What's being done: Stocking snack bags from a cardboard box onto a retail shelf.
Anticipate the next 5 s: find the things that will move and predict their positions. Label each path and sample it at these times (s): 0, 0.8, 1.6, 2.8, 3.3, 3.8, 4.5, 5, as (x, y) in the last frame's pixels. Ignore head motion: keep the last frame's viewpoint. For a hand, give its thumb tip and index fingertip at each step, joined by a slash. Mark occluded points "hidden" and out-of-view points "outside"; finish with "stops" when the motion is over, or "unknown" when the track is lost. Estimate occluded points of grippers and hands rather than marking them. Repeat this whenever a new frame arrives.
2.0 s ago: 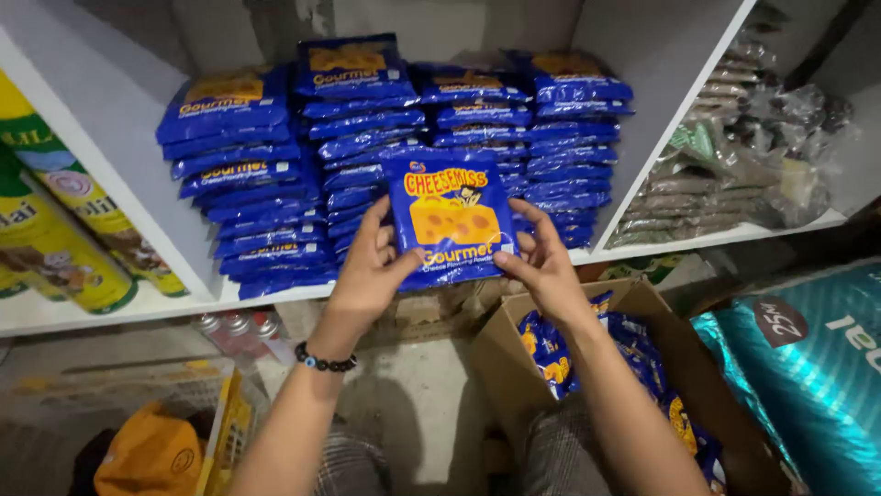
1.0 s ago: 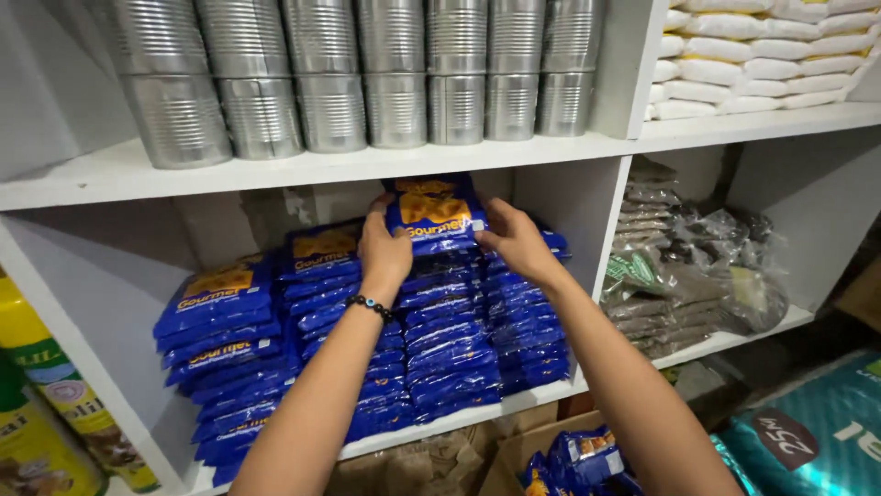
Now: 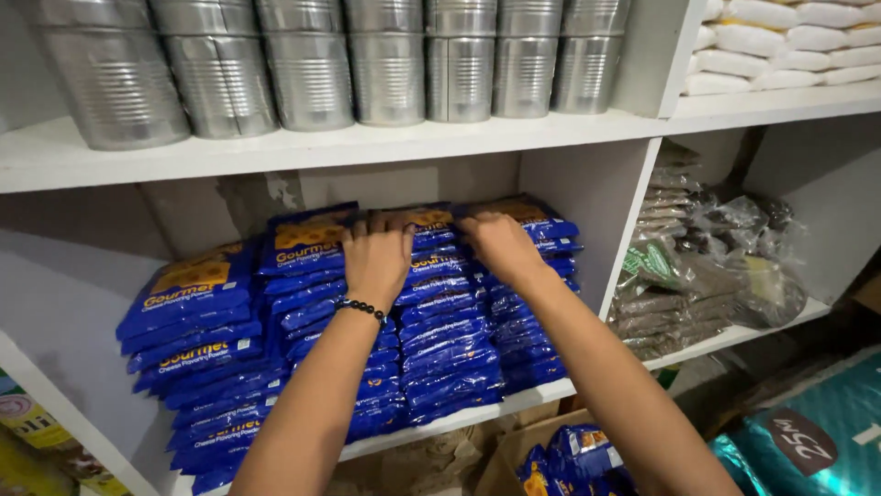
blue Cheesemiss cheese powder bag: (424, 220) (433, 250) hidden hidden hidden hidden hidden hidden
blue Cheesemiss cheese powder bag: hidden hidden hidden outside outside (441, 483) outside outside
left hand: (410, 227)/(396, 223) (573, 450)/(593, 423) outside outside outside outside/(425, 484) outside/(441, 485) outside
right hand: (469, 239)/(460, 224) (606, 396)/(605, 366) outside outside outside (511, 477)/(502, 448) outside/(494, 484) outside

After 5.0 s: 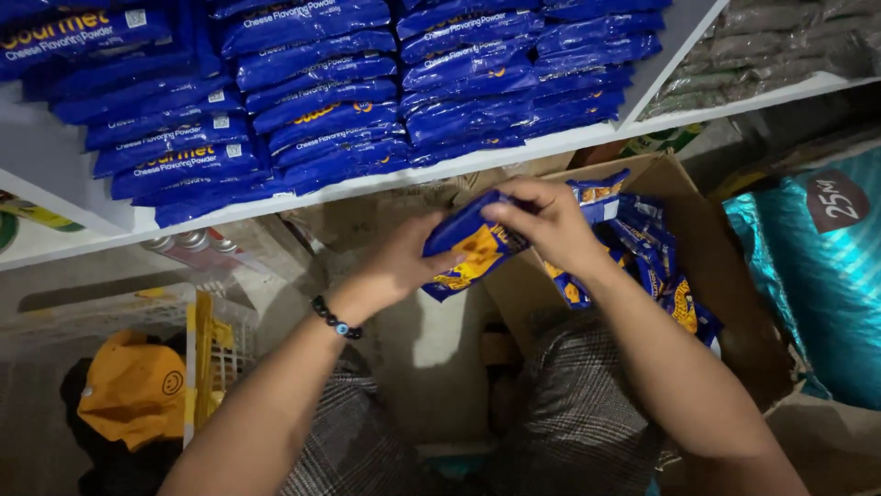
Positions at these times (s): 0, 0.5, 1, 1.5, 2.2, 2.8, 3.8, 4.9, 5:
blue Cheesemiss cheese powder bag: (471, 248) (459, 227) (438, 221) (457, 245) (479, 203) (484, 204) (458, 196) (426, 131) (406, 116)
left hand: (464, 257)/(456, 239) (427, 213)/(423, 194) (409, 179)/(410, 182) (450, 253)/(443, 216) (423, 205)/(432, 170) (457, 228)/(467, 197) (386, 155)/(419, 143) (399, 177)/(354, 105) (380, 167)/(332, 90)
right hand: (492, 213)/(485, 205) (534, 168)/(526, 166) (523, 179)/(516, 179) (476, 242)/(471, 225) (530, 169)/(514, 162) (532, 160)/(521, 160) (497, 239)/(485, 181) (485, 197)/(494, 120) (472, 183)/(480, 100)

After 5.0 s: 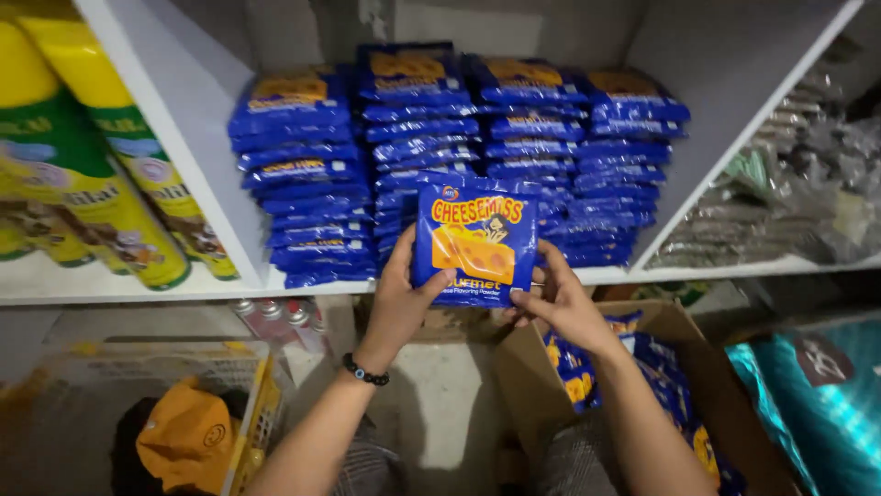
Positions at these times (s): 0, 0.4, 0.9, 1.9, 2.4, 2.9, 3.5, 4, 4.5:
blue Cheesemiss cheese powder bag: (475, 242) (366, 164) (237, 78) (243, 96) (241, 88) (260, 57) stops
left hand: (452, 272)/(430, 221) (351, 191)/(305, 138) (237, 80)/(217, 53) (242, 88)/(223, 58) (296, 122)/(262, 77) (290, 105)/(271, 79) (587, 321)/(620, 292) (640, 436)/(646, 411) (598, 492)/(595, 492)
right hand: (515, 295)/(525, 240) (457, 212)/(454, 149) (345, 86)/(346, 48) (328, 105)/(321, 101) (329, 111)/(317, 112) (407, 138)/(362, 105) (797, 438)/(805, 419) outside outside

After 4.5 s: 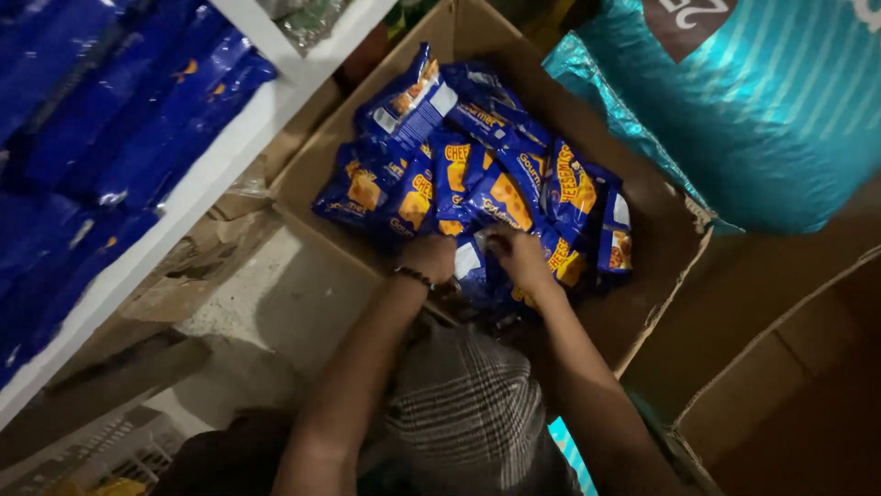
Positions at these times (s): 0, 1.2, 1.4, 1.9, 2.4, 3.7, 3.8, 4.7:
blue Cheesemiss cheese powder bag: (476, 267) (424, 257) (344, 279) (58, 349) (77, 408) outside outside outside
left hand: (449, 252)/(448, 251) (360, 256)/(356, 253) (243, 302)/(239, 290) outside/(18, 342) (69, 316)/(183, 290) outside outside outside
right hand: (492, 245)/(487, 231) (489, 228)/(494, 211) (409, 180)/(416, 172) (93, 149)/(156, 174) outside/(47, 192) (17, 208)/(15, 186) (9, 254)/(29, 234) (40, 251)/(28, 212)

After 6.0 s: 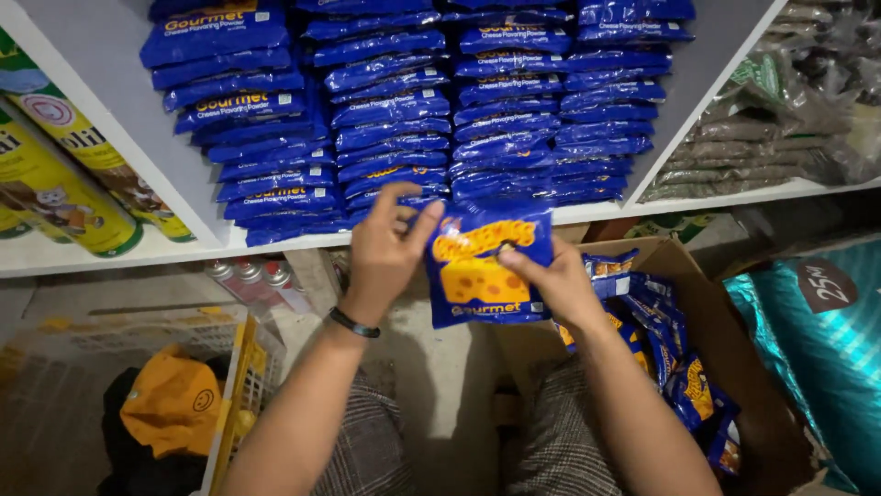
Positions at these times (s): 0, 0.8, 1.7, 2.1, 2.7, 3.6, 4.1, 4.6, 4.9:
blue Cheesemiss cheese powder bag: (489, 265) (499, 251) (476, 227) (494, 192) outside outside outside outside outside
left hand: (440, 212)/(417, 198) (470, 245)/(480, 220) (457, 257)/(450, 211) (466, 220)/(458, 175) outside outside outside outside outside
right hand: (505, 256)/(503, 243) (562, 209)/(534, 217) (494, 276)/(507, 222) (531, 233)/(547, 185) outside outside outside outside outside

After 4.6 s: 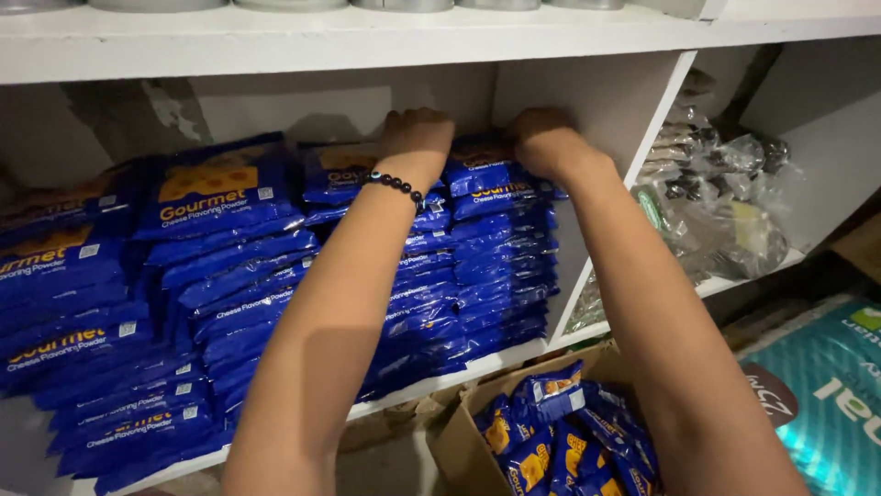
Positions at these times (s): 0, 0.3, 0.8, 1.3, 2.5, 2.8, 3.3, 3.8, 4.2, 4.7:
blue Cheesemiss cheese powder bag: (479, 154) (474, 157) (517, 203) stops
blue Cheesemiss cheese powder bag: hidden hidden hidden hidden outside outside (576, 477) (453, 429) (424, 445) (460, 448)
left hand: (434, 133)/(436, 136) (429, 150)/(434, 158) (476, 191)/(478, 160) (586, 486)/(583, 439) outside outside (535, 443)/(535, 428) (383, 386)/(399, 395) (405, 402)/(405, 414) (450, 458)/(439, 443)
right hand: (519, 146)/(515, 146) (519, 157)/(515, 155) (542, 207)/(524, 178) outside outside outside (596, 494)/(592, 444) (472, 399)/(469, 376) (459, 417)/(458, 369) (473, 402)/(465, 387)

